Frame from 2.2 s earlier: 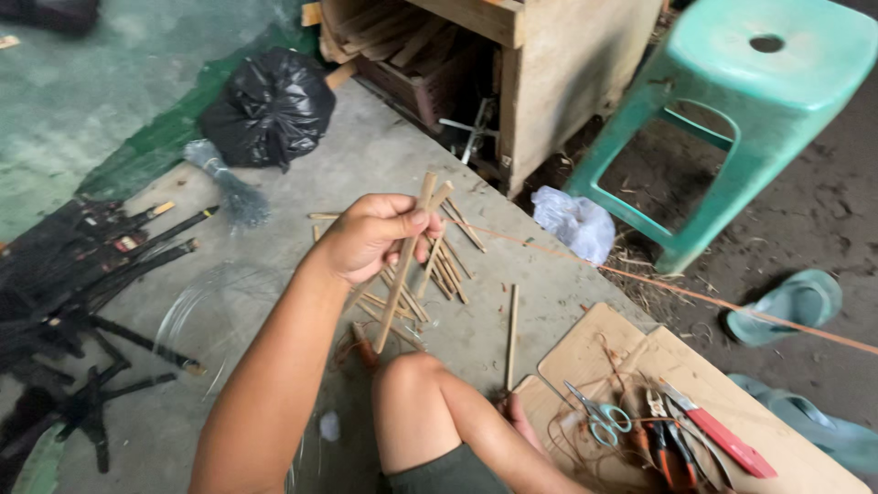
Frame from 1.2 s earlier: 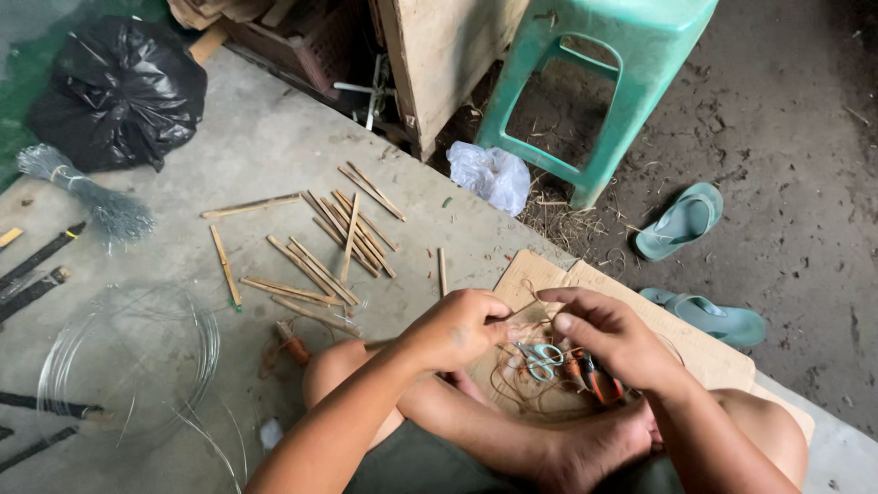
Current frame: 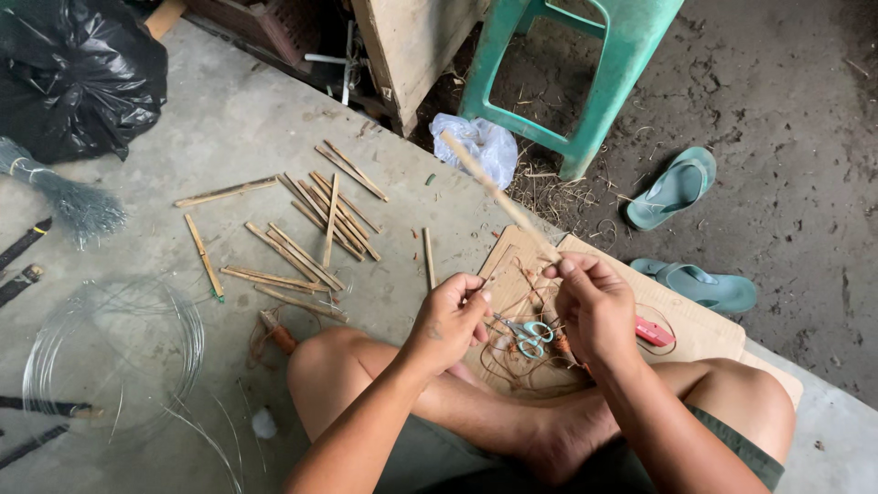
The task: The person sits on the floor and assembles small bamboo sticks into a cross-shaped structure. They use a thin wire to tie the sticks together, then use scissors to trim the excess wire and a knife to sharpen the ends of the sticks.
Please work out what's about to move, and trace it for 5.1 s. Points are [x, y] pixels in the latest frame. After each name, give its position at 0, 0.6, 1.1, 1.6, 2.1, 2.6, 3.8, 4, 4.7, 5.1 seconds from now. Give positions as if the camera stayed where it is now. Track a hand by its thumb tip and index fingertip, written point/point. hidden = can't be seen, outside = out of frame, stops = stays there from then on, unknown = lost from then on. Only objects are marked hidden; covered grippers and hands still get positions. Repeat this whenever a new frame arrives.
flat bamboo stick: [499, 196] [439, 254] [447, 277] [444, 283] [443, 285] [443, 284] [448, 290] [449, 291] [445, 296] [443, 299]
flat bamboo stick: [483, 288] [492, 292] [467, 330] [487, 313] [487, 317] [486, 317] [490, 318] stops
right hand: [569, 263]/[563, 262] [528, 290]/[522, 287] [563, 273]/[559, 254] [535, 304]/[531, 312] [535, 302]/[535, 311] [539, 301]/[529, 296] [534, 309]/[523, 316] [533, 312]/[523, 312] [532, 310]/[516, 308] [531, 312]/[513, 306]

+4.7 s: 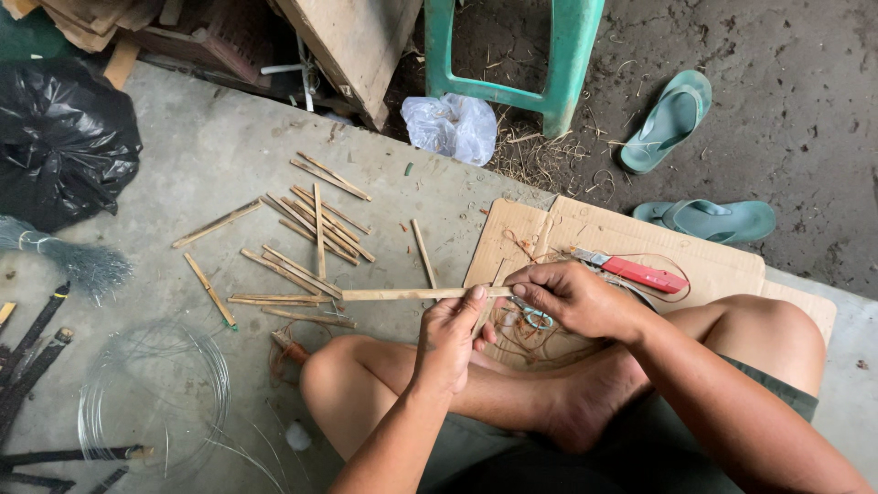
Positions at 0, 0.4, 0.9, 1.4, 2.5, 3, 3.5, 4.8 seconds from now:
flat bamboo stick: [429, 294] [427, 296] [429, 294] [426, 295] [418, 287] [419, 287] [419, 259] [416, 275]
flat bamboo stick: [480, 318] [481, 312] [481, 310] [479, 308] [472, 304] [475, 304] [473, 276] [476, 291]
left hand: [478, 287]/[493, 292] [485, 293]/[495, 288] [483, 294]/[495, 294] [482, 295]/[490, 296] [475, 294]/[485, 289] [480, 296]/[486, 290] [479, 268]/[486, 263] [479, 286]/[490, 288]
right hand: [518, 292]/[503, 291] [517, 294]/[500, 291] [516, 294]/[504, 294] [515, 295]/[499, 289] [513, 297]/[507, 302] [512, 298]/[509, 304] [526, 299]/[499, 269] [505, 294]/[500, 291]

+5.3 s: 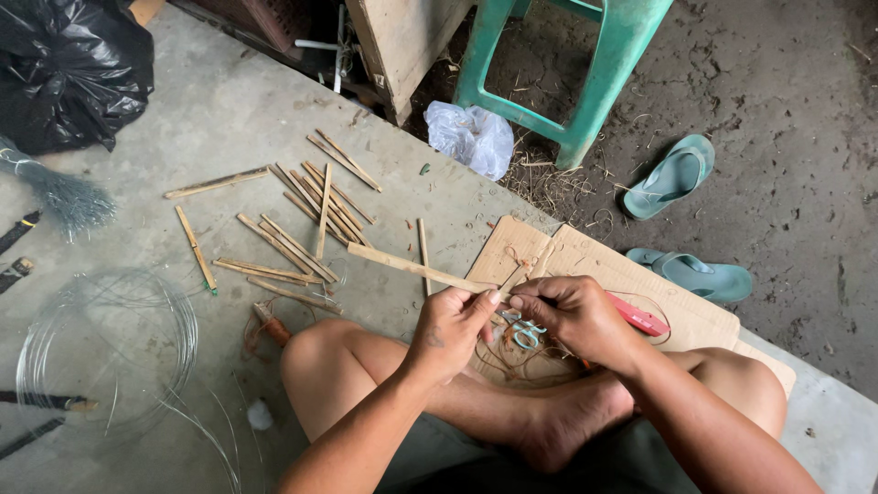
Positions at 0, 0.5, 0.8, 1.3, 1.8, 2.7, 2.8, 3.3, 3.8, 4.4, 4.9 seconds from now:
flat bamboo stick: [434, 274] [445, 273] [444, 277] [447, 282] [456, 284] [435, 280] [435, 281] [433, 279] [449, 281] [448, 282] [453, 269]
flat bamboo stick: [491, 299] [487, 301] [491, 303] [498, 307] [506, 311] hidden hidden hidden [503, 303] [499, 304] [486, 298]
thin orange tying string: [513, 354] [512, 354] [516, 348] [517, 348] [516, 348] [507, 278] [506, 279] [504, 283] [532, 311] [515, 328] [515, 332]
left hand: [498, 295]/[506, 297] [496, 294]/[501, 298] [502, 298]/[511, 305] [504, 303]/[511, 317] [512, 312]/[518, 312] [491, 282]/[499, 283] [490, 283]/[499, 284] [492, 283]/[500, 280] [497, 307]/[502, 311] [501, 306]/[503, 304] [492, 298]/[493, 298]
right hand: [519, 304]/[510, 299] [557, 336]/[539, 325] [524, 313]/[516, 302] [520, 314]/[512, 298] [539, 302]/[525, 284] [497, 314]/[503, 295] [497, 312]/[498, 296] [492, 325]/[493, 313] [562, 293]/[551, 278] [517, 298]/[510, 305] [539, 323]/[539, 310]

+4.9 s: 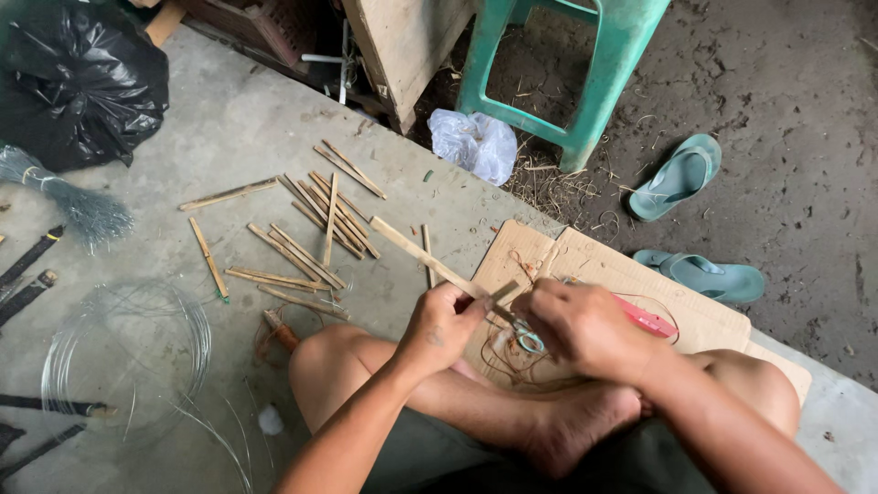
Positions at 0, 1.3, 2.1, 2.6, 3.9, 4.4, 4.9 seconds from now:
flat bamboo stick: [450, 276] [462, 287] [462, 296] [433, 275] [495, 351] [526, 363] [518, 370]
flat bamboo stick: [483, 303] [497, 328] [490, 342] [461, 309] [402, 356] [456, 398] [455, 400]
thin orange tying string: [516, 336] [509, 323] [502, 330] [480, 332] [512, 355] [495, 330] [490, 328]
left hand: [489, 303]/[490, 303] [499, 324]/[499, 322] [493, 339]/[486, 339] [464, 304]/[463, 301] [450, 405]/[448, 397] [509, 433]/[502, 428] [507, 426]/[492, 423]
right hand: [535, 327]/[534, 313] [502, 299]/[499, 300] [497, 304]/[492, 308] [477, 354]/[474, 360] [576, 319]/[544, 303] [487, 265]/[481, 267] [482, 253]/[476, 256]

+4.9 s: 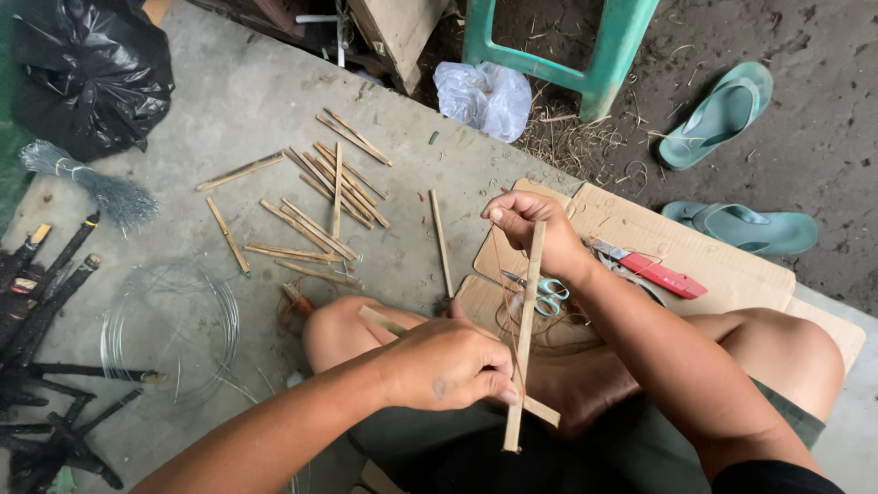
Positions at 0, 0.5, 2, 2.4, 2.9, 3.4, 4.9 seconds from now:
flat bamboo stick: [525, 335] [552, 305] [555, 297] [541, 285] [436, 187] [481, 216] hidden
flat bamboo stick: [460, 365] [489, 358] [507, 353] [495, 344] [443, 267] [374, 272] [385, 301]
thin orange tying string: [503, 291] [483, 332] [495, 310] [535, 318] [514, 303] [527, 320] [521, 340]
left hand: [512, 391]/[498, 388] [553, 393]/[532, 384] [564, 370]/[553, 357] [536, 349]/[545, 347] [439, 260]/[454, 263] [456, 303]/[457, 296] [448, 352]/[450, 345]
right hand: [492, 212]/[487, 216] [432, 279]/[426, 281] [448, 245]/[443, 251] [515, 254]/[507, 261] [549, 336]/[537, 336] [634, 355]/[631, 348] [603, 362]/[566, 325]

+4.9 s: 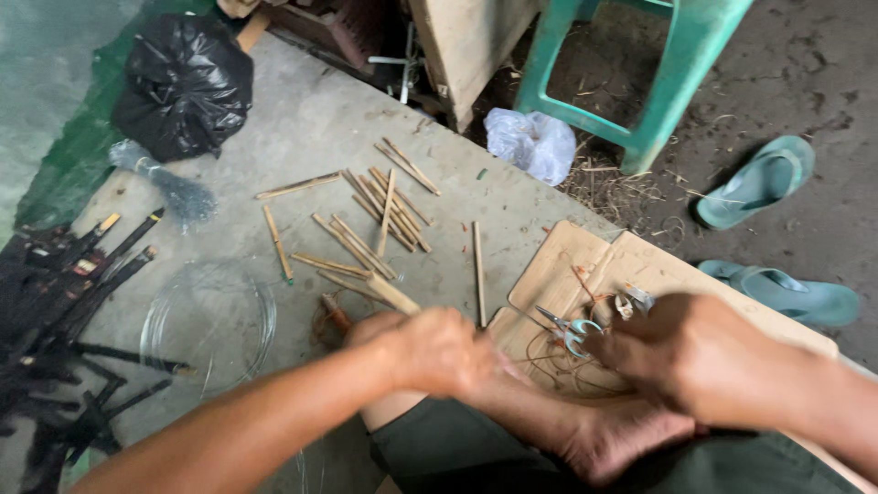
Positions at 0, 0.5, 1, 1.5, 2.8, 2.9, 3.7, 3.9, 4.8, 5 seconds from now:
flat bamboo stick: hidden [543, 297] [495, 263] [589, 412] [530, 352] [546, 362] [452, 255] [459, 262] [432, 288] [434, 287]
flat bamboo stick: [418, 314] [442, 338] [402, 299] [459, 386] [438, 340] [446, 346] [470, 281] [480, 283] [487, 292] [487, 304]
thin orange tying string: [549, 357] [540, 344] [529, 358] [531, 367] [535, 345] [539, 337] [523, 310] [524, 307] [503, 303] [503, 305]
left hand: [474, 369]/[477, 362] [505, 384]/[490, 374] [460, 333]/[455, 329] [495, 460]/[489, 439] [492, 387]/[485, 375] [497, 403]/[486, 387] [471, 270]/[481, 270] [482, 275]/[490, 274] [486, 300]/[490, 296] [485, 304]/[472, 300]
right hand: [628, 384]/[593, 344] [525, 306]/[530, 313] [596, 399]/[565, 380] [575, 303]/[543, 292] [575, 344]/[545, 315] [575, 329]/[545, 303] [582, 277]/[578, 282] [566, 268]/[564, 268] [506, 304]/[505, 310] [504, 307]/[505, 315]

